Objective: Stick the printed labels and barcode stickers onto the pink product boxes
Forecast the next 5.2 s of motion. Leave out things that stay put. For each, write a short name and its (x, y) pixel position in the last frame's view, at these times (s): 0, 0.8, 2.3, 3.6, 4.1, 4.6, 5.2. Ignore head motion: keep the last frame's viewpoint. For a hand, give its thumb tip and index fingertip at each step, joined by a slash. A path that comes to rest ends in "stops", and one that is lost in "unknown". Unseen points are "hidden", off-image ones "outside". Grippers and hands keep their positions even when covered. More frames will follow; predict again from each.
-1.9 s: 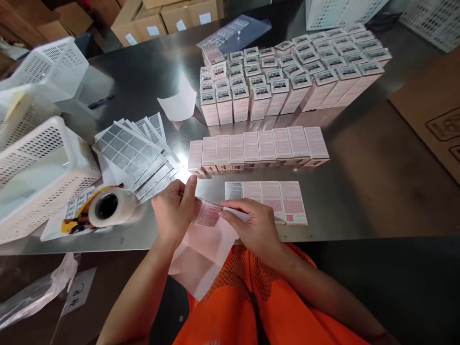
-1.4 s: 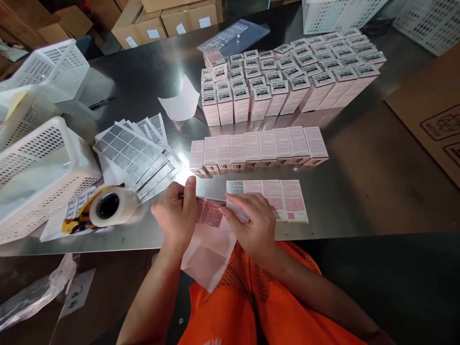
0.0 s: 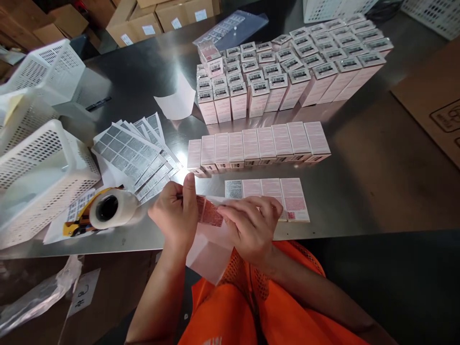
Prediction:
white label backing sheet: (210, 247) (199, 272) (223, 261) (223, 262) (228, 269) (217, 246) (211, 240)
printed text label: (209, 212) (257, 192) (256, 202) (253, 201) (251, 199) stops
left hand: (187, 175)/(186, 202) (237, 198)/(238, 205) (246, 203)/(245, 219) (250, 200)/(249, 218) (248, 200)/(243, 220) (205, 174)/(201, 199) (212, 192)/(214, 196)
right hand: (228, 208)/(218, 211) (260, 191)/(269, 177) (253, 179)/(256, 182) (253, 187)/(255, 170) (256, 204)/(255, 181) (249, 203)/(251, 188) (232, 195)/(225, 195)

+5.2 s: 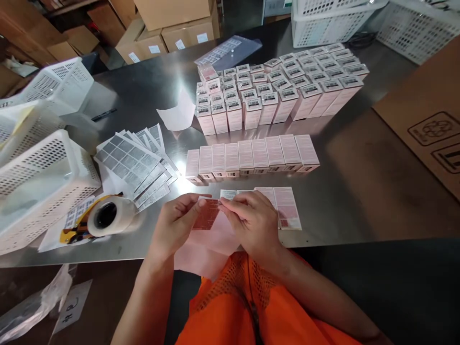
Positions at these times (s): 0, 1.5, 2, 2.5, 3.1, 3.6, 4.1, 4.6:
white label backing sheet: (205, 245) (204, 224) (196, 269) (235, 269) (239, 268) stops
printed text label: (206, 214) (193, 287) (271, 205) (271, 203) (267, 205) stops
left hand: (207, 199)/(209, 203) (184, 187)/(182, 190) (247, 205)/(244, 215) (267, 210)/(259, 229) (261, 211)/(260, 228) stops
right hand: (225, 202)/(219, 202) (219, 272)/(217, 283) (275, 202)/(284, 192) (275, 187)/(279, 189) (266, 187)/(270, 191) (265, 187)/(270, 191) (267, 188)/(271, 187) (265, 187)/(270, 182)

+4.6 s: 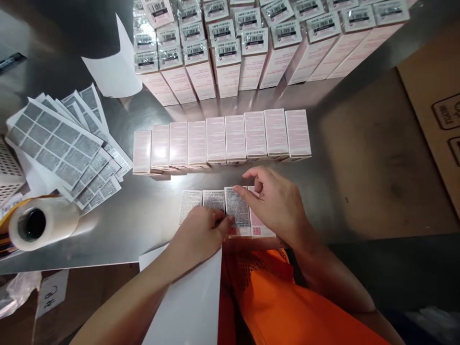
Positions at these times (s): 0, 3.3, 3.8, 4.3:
printed text label: (213, 200) (213, 200) (213, 200) (205, 212)
printed text label: (237, 207) (209, 225) (232, 211) (219, 215)
pink product box: (190, 204) (190, 204) (190, 204) (179, 218)
pink product box: (213, 202) (213, 202) (213, 202) (207, 215)
pink product box: (238, 211) (238, 211) (235, 212) (223, 217)
pink product box: (261, 224) (226, 234) (252, 215) (235, 226)
right hand: (236, 187)/(245, 179) (240, 239)/(224, 238) (231, 255)/(226, 242) unknown

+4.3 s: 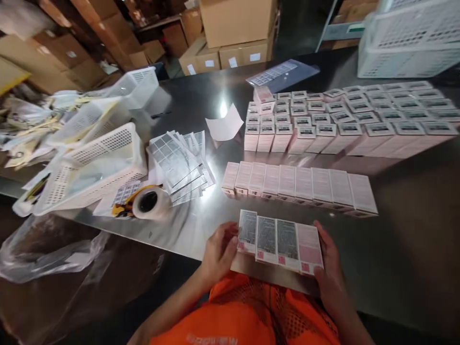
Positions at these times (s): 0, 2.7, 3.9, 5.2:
sheet of printed labels: (167, 158) hidden (194, 242) (202, 252)
printed text label: (267, 236) (247, 217) stops
printed text label: (287, 240) (264, 221) stops
printed text label: hidden hidden (217, 236) (234, 231)
pink product box: (247, 232) (231, 219) stops
pink product box: (267, 240) (245, 222) stops
pink product box: (287, 243) (261, 226) stops
pink product box: (310, 248) (284, 235) stops

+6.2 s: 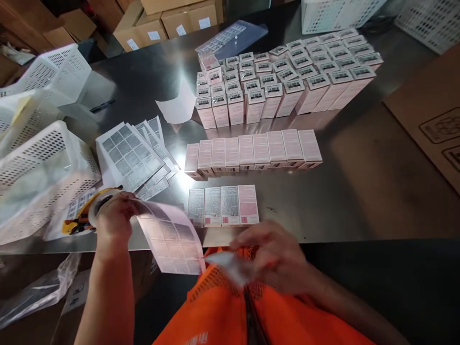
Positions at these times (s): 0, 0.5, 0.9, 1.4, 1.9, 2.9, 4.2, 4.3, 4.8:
sheet of printed labels: (171, 238) (231, 245) (241, 249) (247, 247) (248, 244) (248, 242) (247, 241) (247, 240) (246, 235)
printed text label: (230, 266) (262, 196) (254, 198) (250, 200) stops
left hand: (135, 192)/(132, 202) (241, 201)/(235, 213) (247, 208)/(242, 220) (243, 206)/(240, 226) (242, 208)/(240, 225) (242, 207)/(243, 224) (243, 208)/(242, 225) (244, 207)/(241, 224) (245, 206)/(239, 222)
right hand: (245, 270)/(254, 271) (267, 195)/(275, 186) (258, 193)/(266, 186) (248, 187)/(258, 189) (245, 185)/(254, 190) (245, 185)/(254, 190) (248, 186)/(261, 180) (251, 184)/(261, 178) (255, 230)/(247, 175)

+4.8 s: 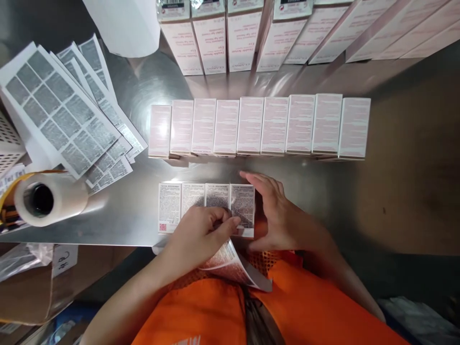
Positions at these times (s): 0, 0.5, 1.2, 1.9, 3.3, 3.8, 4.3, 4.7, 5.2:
sheet of printed labels: (234, 265) (240, 263) (242, 259) (239, 256) (236, 264) (229, 251) (232, 242) stops
left hand: (237, 218)/(226, 238) (238, 217)/(220, 239) (243, 216)/(229, 235) (241, 213)/(229, 236) (242, 211)/(231, 239) (228, 217)/(242, 183) (220, 213)/(238, 184) (222, 210)/(239, 185) (222, 204)/(240, 184)
right hand: (245, 245)/(245, 175) (240, 233)/(246, 172) (244, 231)/(243, 173) (245, 230)/(241, 176) (255, 215)/(247, 216) (253, 214)/(252, 215) (264, 219)/(251, 217) (267, 221)/(249, 219) (258, 222)/(251, 220)

